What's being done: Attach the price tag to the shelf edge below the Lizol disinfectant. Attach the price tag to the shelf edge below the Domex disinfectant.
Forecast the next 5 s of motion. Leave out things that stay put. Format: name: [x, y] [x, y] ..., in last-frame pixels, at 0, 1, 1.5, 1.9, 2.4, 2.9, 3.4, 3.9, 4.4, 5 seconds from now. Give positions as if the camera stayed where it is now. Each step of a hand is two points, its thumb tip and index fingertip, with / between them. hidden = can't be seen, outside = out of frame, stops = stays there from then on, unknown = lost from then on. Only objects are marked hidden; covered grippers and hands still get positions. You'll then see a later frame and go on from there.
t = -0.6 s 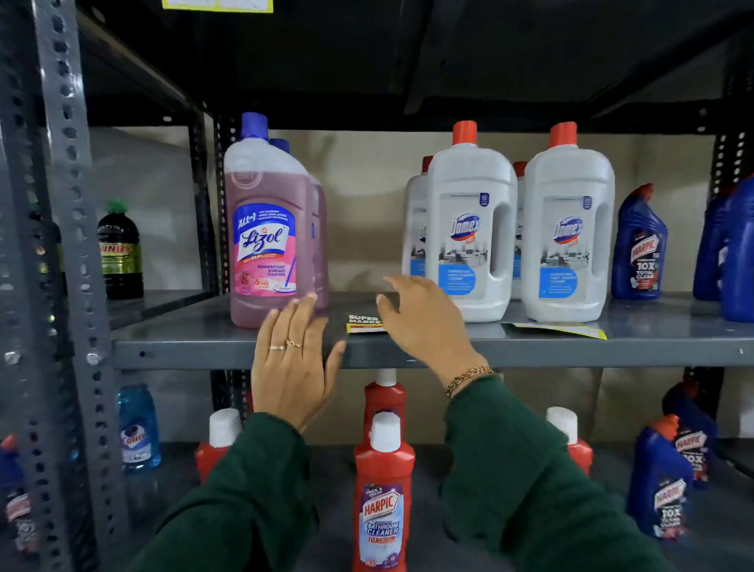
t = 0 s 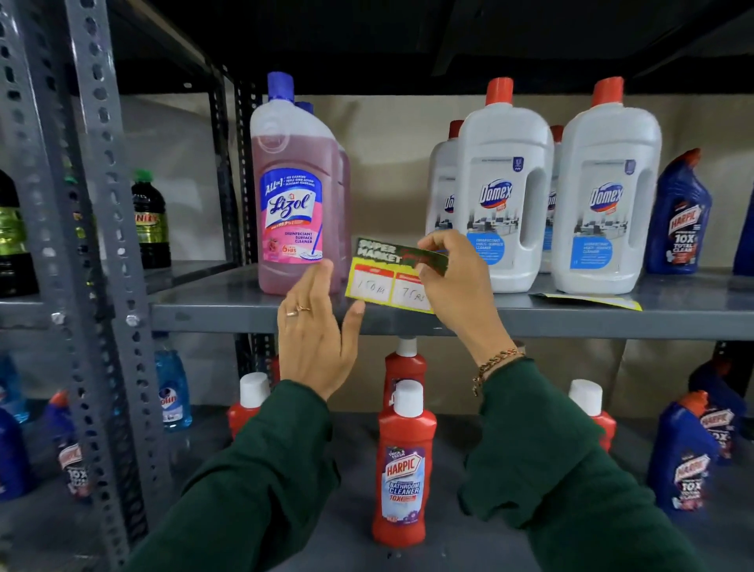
price tag marked 150/75: [395, 277] [308, 358] [304, 337] [308, 337] [306, 338] stops
price tag marked 200/160: [589, 301] [589, 301] [589, 301] [589, 301] [589, 301] [568, 296] [573, 295] [589, 344] [576, 348] [571, 339]
left hand: [358, 294]/[329, 264] [287, 327]/[281, 332] [282, 304]/[278, 310] [294, 304]/[291, 290] [248, 296]/[266, 273] [506, 298]/[490, 296] [539, 308]/[507, 298] [567, 318]/[563, 321] [559, 312]/[552, 322] [569, 306]/[539, 297]
right hand: [423, 267]/[418, 246] [329, 328]/[336, 330] [325, 311]/[334, 314] [311, 300]/[365, 270] [361, 297]/[364, 279] [599, 286]/[617, 274] [613, 286]/[628, 276] [621, 326]/[618, 323] [599, 315]/[607, 325] [586, 297]/[608, 293]

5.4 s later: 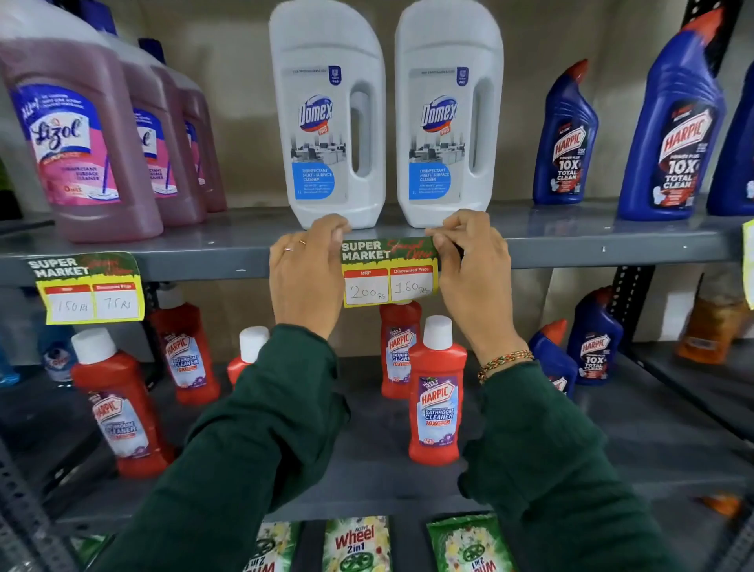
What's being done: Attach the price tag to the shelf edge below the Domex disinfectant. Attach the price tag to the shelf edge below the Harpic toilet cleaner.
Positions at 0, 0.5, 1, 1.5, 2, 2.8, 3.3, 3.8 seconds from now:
price tag marked 120/100: [749, 262] [749, 262] [747, 250] [746, 264] [730, 289] [726, 264] [733, 263] [737, 262]
left hand: [329, 231]/[338, 227] [429, 225]/[437, 199] [701, 245]/[657, 234] outside/[722, 205] [729, 265]/[708, 275] [733, 228]/[714, 232] [743, 225]/[701, 221] [699, 232]/[691, 218]
right hand: [439, 237]/[445, 231] [520, 229]/[519, 208] outside outside outside outside outside outside

